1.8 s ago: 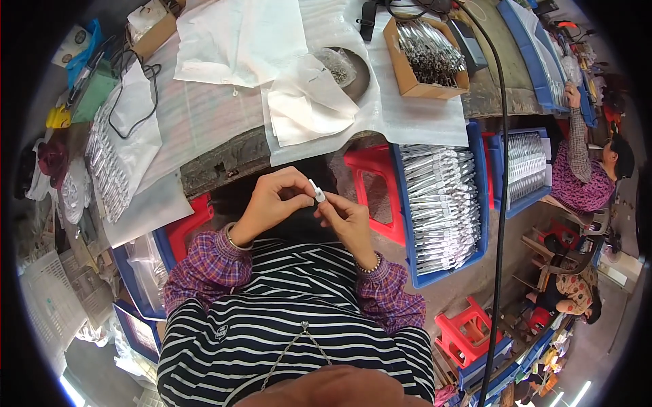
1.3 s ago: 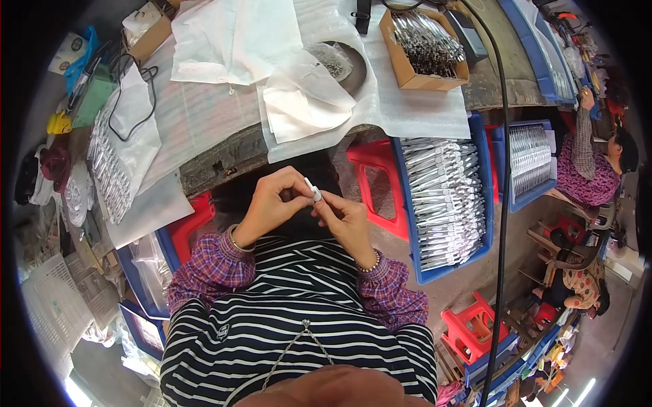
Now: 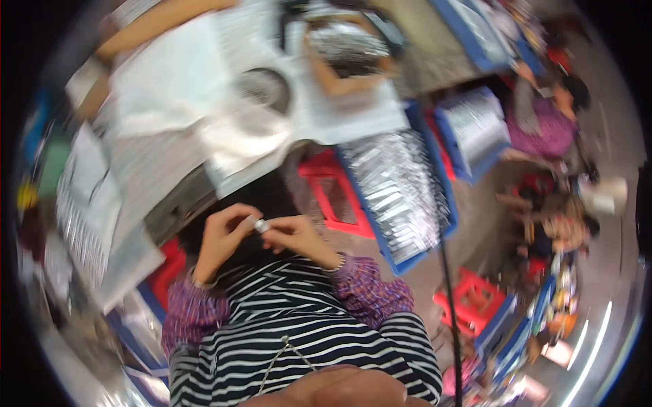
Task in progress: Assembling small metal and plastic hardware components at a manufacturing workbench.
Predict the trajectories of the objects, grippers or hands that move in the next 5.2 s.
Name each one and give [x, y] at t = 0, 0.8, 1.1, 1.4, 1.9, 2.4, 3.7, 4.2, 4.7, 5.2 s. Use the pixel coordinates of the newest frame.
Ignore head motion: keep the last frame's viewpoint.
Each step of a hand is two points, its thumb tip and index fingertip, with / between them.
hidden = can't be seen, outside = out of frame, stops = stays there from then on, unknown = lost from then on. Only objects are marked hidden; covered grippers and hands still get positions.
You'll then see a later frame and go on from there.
metal drawing compass with white plastic head: [261, 226] [264, 235] [266, 238] [262, 239] [249, 228] [244, 225] [86, 261] hidden hidden hidden
left hand: [254, 221]/[258, 219] [255, 230]/[259, 228] [256, 232]/[260, 230] [253, 233]/[256, 231] [236, 224]/[238, 219] [249, 236]/[251, 226] [90, 251]/[85, 244] outside unknown
right hand: [266, 234]/[259, 233] [265, 238]/[259, 244] [268, 239]/[263, 248] [263, 239]/[259, 248] [258, 235]/[253, 238] [259, 237]/[254, 231] [266, 249]/[262, 242] [260, 251]/[257, 244] [280, 240]/[276, 233] [298, 232]/[294, 223]

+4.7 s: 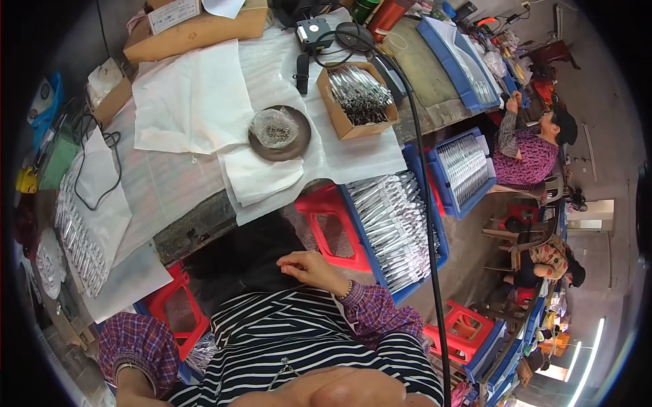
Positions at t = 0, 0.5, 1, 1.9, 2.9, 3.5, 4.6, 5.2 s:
slim metal compass leg: hidden hidden hidden hidden [364, 143] [267, 280] [265, 270] [259, 256]
right hand: [283, 270]/[280, 263] [301, 262]/[297, 254] [381, 193]/[380, 186] [335, 88]/[360, 66] [361, 146]/[356, 154] [268, 273]/[262, 279] [269, 274]/[265, 272] [265, 270]/[264, 274]

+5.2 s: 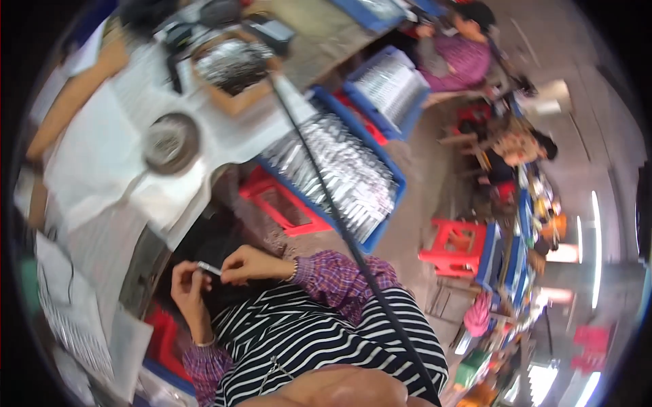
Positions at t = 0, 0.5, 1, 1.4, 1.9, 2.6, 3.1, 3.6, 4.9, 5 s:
slim metal compass leg: [211, 269] [210, 272] [212, 272] [214, 269] [214, 269] [214, 270] [217, 260] [219, 258] [189, 282] [189, 282]
left hand: [198, 270]/[195, 266] [191, 268]/[193, 269] [197, 272]/[197, 272] [195, 270]/[194, 266] [197, 272]/[195, 271] [195, 272]/[194, 271] [206, 279]/[206, 273] [221, 280]/[224, 271] [188, 281]/[188, 279] [189, 280]/[189, 278]
right hand: [223, 279]/[225, 282] [219, 282]/[222, 285] [220, 282]/[223, 285] [220, 280]/[222, 284] [219, 280]/[221, 283] [219, 280]/[222, 283] [220, 267]/[218, 273] [221, 259]/[215, 265] [221, 269]/[230, 263] [221, 269]/[230, 263]

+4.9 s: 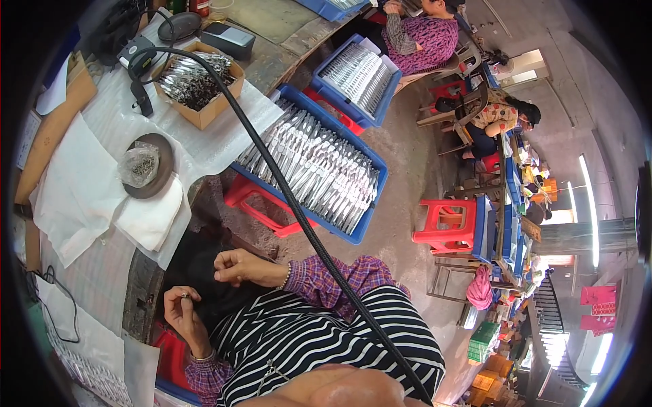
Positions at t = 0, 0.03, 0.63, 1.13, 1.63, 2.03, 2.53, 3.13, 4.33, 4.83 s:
slim metal compass leg: [187, 297] [187, 297] [190, 291] [192, 287] [197, 284] [205, 280] [212, 282] [227, 284] hidden [215, 279]
left hand: [186, 296]/[186, 294] [186, 296]/[186, 294] [191, 291]/[190, 288] [199, 288]/[190, 276] [201, 287]/[192, 273] [205, 288]/[200, 275] [212, 289]/[206, 278] [227, 291]/[223, 279] [235, 305]/[229, 297] [178, 376]/[172, 373]
right hand: [216, 280]/[224, 273] [216, 280]/[224, 273] [221, 283]/[219, 278] [220, 281]/[215, 279] [224, 278]/[220, 278] [217, 281]/[214, 279] [216, 283]/[214, 278] [225, 278]/[232, 285] [223, 282]/[219, 288] [217, 282]/[216, 285]

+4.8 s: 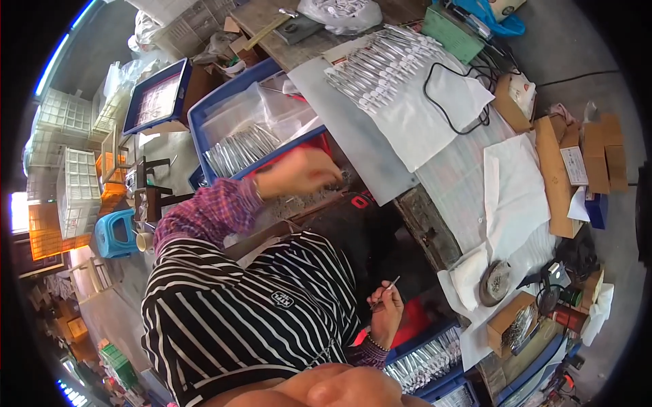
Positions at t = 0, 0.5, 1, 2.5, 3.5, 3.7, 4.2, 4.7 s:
slim metal compass leg: [390, 287] [382, 281] [382, 281] [375, 281] [371, 282] stops
second slim metal compass leg: hidden hidden hidden [377, 273] [370, 280] [370, 280] [371, 282] [372, 286]
left hand: [329, 181]/[336, 176] [250, 132]/[263, 128] [251, 130]/[258, 126] [380, 271]/[383, 270] [378, 269]/[384, 266] [380, 269]/[389, 264] [378, 275]/[388, 269] [379, 275]/[386, 274]
right hand: [388, 289]/[383, 283] [382, 285]/[378, 277] [382, 284]/[377, 275] [373, 282]/[377, 269] [373, 280]/[372, 267] [375, 280]/[372, 268] [375, 281]/[371, 271] [374, 285]/[369, 277]

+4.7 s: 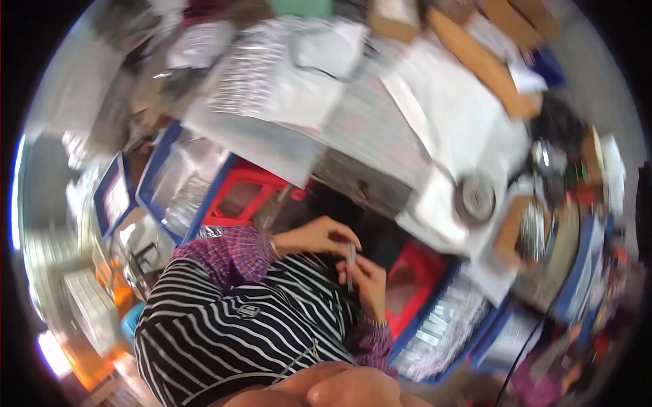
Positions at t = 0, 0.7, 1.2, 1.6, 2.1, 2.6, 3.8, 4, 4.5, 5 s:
slim metal compass leg: [351, 267] [360, 257] [359, 261] [357, 262] [358, 254] hidden hidden hidden hidden hidden
white plastic compass head: hidden hidden hidden hidden [328, 204] [350, 235] [335, 259] [332, 261] [335, 254] [342, 251]
left hand: [349, 253]/[357, 248] [307, 170]/[316, 157] [192, 56]/[197, 47] [199, 59]/[200, 46] [324, 195]/[332, 193] [348, 225]/[353, 227] [329, 260]/[338, 255] [327, 260]/[335, 256] [328, 254]/[338, 250] [334, 250]/[346, 247]
right hand: [351, 265]/[343, 259] [352, 259]/[357, 246] [353, 263]/[358, 251] [349, 265]/[357, 254] [352, 264]/[363, 251] unknown

